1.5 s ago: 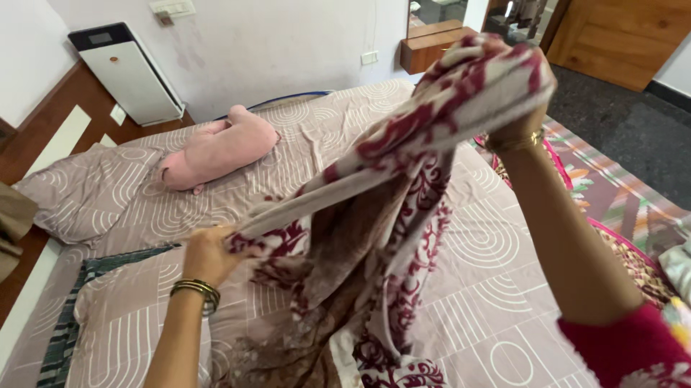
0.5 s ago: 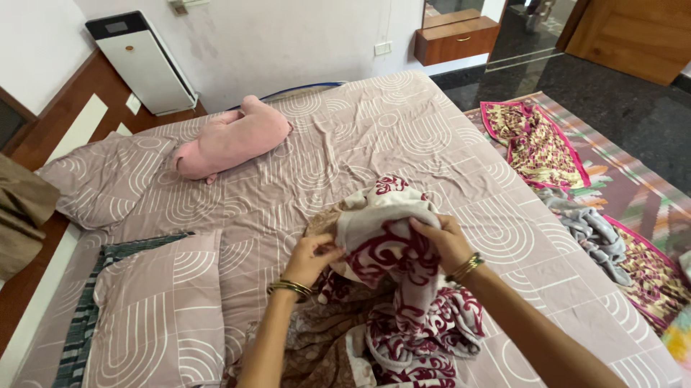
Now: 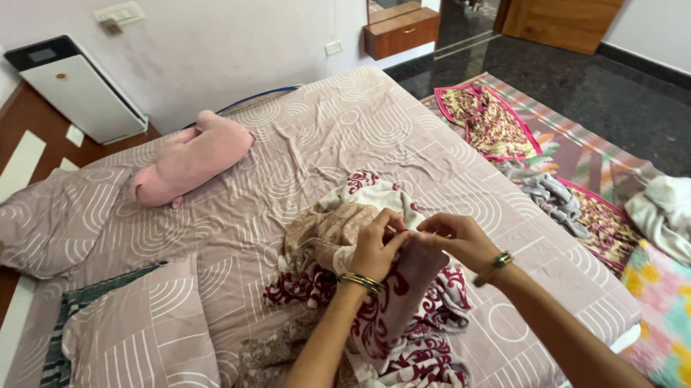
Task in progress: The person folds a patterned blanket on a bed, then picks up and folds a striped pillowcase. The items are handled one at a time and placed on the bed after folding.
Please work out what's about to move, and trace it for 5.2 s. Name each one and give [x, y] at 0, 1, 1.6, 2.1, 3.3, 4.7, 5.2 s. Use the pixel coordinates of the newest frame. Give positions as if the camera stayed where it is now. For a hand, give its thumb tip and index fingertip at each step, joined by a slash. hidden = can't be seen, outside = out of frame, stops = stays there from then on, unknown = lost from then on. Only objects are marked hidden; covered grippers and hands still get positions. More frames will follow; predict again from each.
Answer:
maroon, white and brown patterned blanket: [367, 280] [535, 239] [578, 210] [674, 185] outside outside outside
left hand: [412, 233]/[406, 227] [444, 221]/[432, 220] [690, 155]/[672, 147] [572, 185]/[562, 179] [614, 190]/[608, 183] outside [582, 105]/[566, 110]
right hand: [423, 243]/[422, 234] outside [659, 168]/[645, 166] outside outside outside outside

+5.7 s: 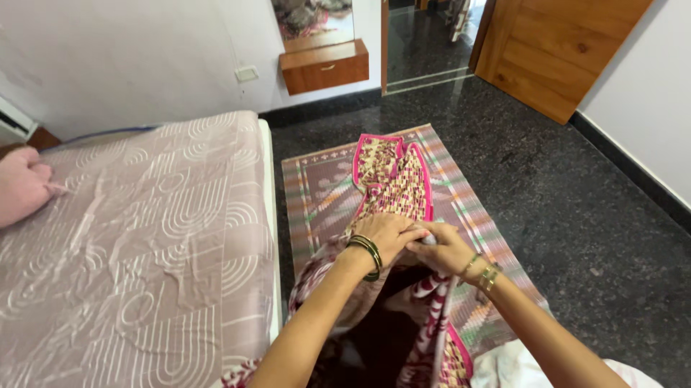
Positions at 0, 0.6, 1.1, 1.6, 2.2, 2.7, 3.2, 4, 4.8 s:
maroon, white and brown patterned blanket: [383, 318] [400, 295] [380, 292] [290, 292] outside outside outside outside outside
left hand: [420, 235]/[412, 236] [283, 266]/[280, 260] [254, 197]/[278, 203] [234, 152]/[252, 149] outside [95, 351]/[112, 333] [193, 310]/[222, 292] [273, 310]/[266, 291] [289, 308]/[284, 293]
right hand: [423, 248]/[414, 234] [531, 191]/[530, 188] [502, 209]/[505, 210] outside/[364, 381] [352, 267]/[354, 258] outside [237, 353]/[223, 338] [278, 311]/[267, 302] [295, 233]/[307, 224]

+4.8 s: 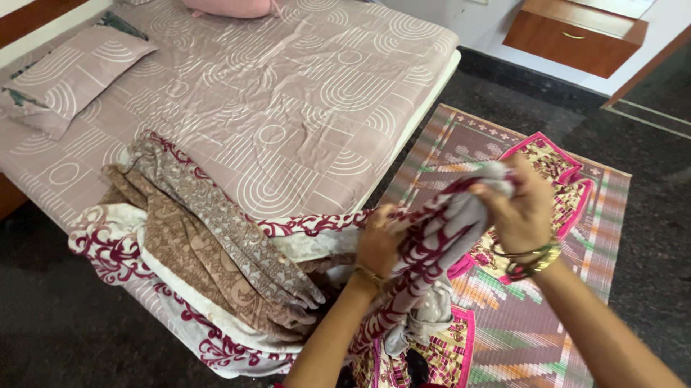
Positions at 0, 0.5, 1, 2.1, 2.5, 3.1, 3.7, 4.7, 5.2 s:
maroon, white and brown patterned blanket: [281, 264] [344, 267] [350, 210] [303, 264] [294, 260] [247, 263] [247, 262] [214, 272] [209, 254]
left hand: [401, 235]/[407, 220] [310, 241]/[287, 233] [263, 131]/[247, 90] [401, 152]/[390, 151] [357, 157]/[347, 152] [345, 170]/[353, 179] [337, 210]/[343, 199] [181, 253]/[172, 234] [189, 290]/[188, 271]
right hand: [477, 183]/[496, 184] [685, 143]/outside [658, 147]/[663, 152] [401, 194]/[396, 178] [399, 179]/[406, 172] [353, 212]/[361, 197] [355, 224]/[359, 219] [274, 282]/[281, 261] [249, 258]/[269, 222]

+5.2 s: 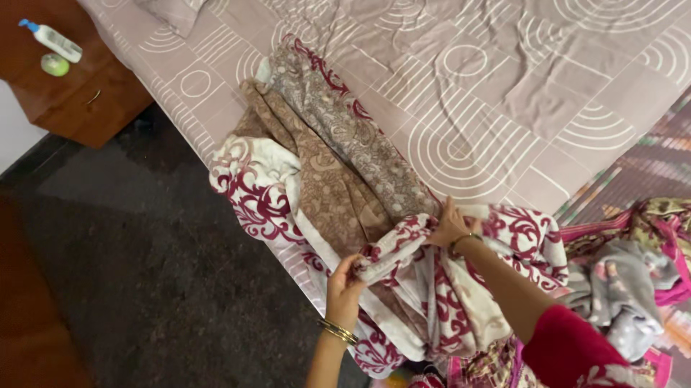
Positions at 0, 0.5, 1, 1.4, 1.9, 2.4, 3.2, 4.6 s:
maroon, white and brown patterned blanket: [378, 232] [448, 241] outside outside outside outside outside outside
left hand: [364, 280]/[364, 257] [473, 259]/[481, 237] outside unknown
right hand: [417, 243]/[445, 200] [597, 305]/[599, 298] outside outside outside outside outside outside

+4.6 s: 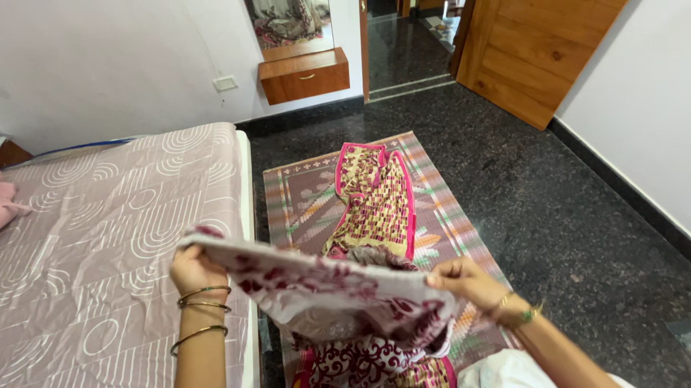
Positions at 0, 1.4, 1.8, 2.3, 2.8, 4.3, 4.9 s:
maroon, white and brown patterned blanket: [345, 307] [366, 300] [374, 284] [372, 321] [359, 323] [351, 329] [352, 317]
left hand: [200, 235]/[200, 227] [279, 262]/[264, 265] [283, 220]/[272, 231] [332, 214]/[323, 221] [298, 231]/[287, 241] [292, 255]/[282, 258] [259, 259]/[244, 261]
right hand: [428, 283]/[431, 292] [454, 251]/[449, 245] [432, 280]/[430, 270] [395, 323]/[410, 314] [407, 315]/[403, 310] [387, 330]/[384, 330] [436, 291]/[440, 294]

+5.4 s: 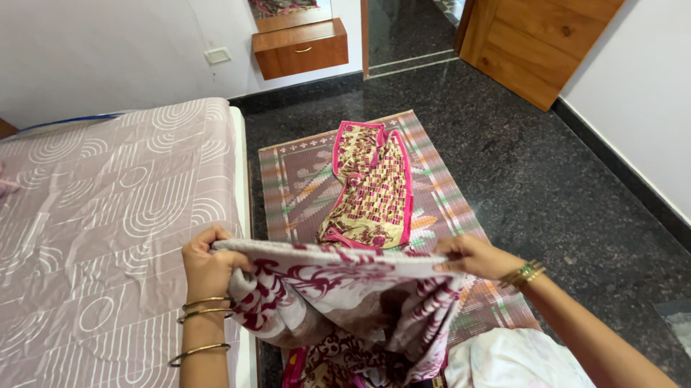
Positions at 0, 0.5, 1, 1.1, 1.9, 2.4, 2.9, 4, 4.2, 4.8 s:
maroon, white and brown patterned blanket: [351, 302] [356, 311] [371, 311] [363, 302] [343, 266] [349, 278] [344, 271] [335, 302] [338, 307] [371, 306]
left hand: [242, 266]/[234, 255] [292, 272]/[289, 242] [356, 255]/[346, 244] [347, 236]/[334, 229] [305, 174]/[278, 174] [255, 209]/[237, 212] [162, 256]/[154, 262] [201, 261]/[185, 246] [288, 275]/[281, 233] [363, 258]/[344, 258]
right hand: [440, 268]/[441, 266] [390, 266]/[392, 271] [384, 259]/[374, 257] [386, 269]/[376, 266] [385, 281]/[387, 274] [409, 258]/[409, 262] [447, 202]/[453, 212] [432, 265]/[431, 271] [375, 265]/[382, 271] [380, 276]/[378, 253]

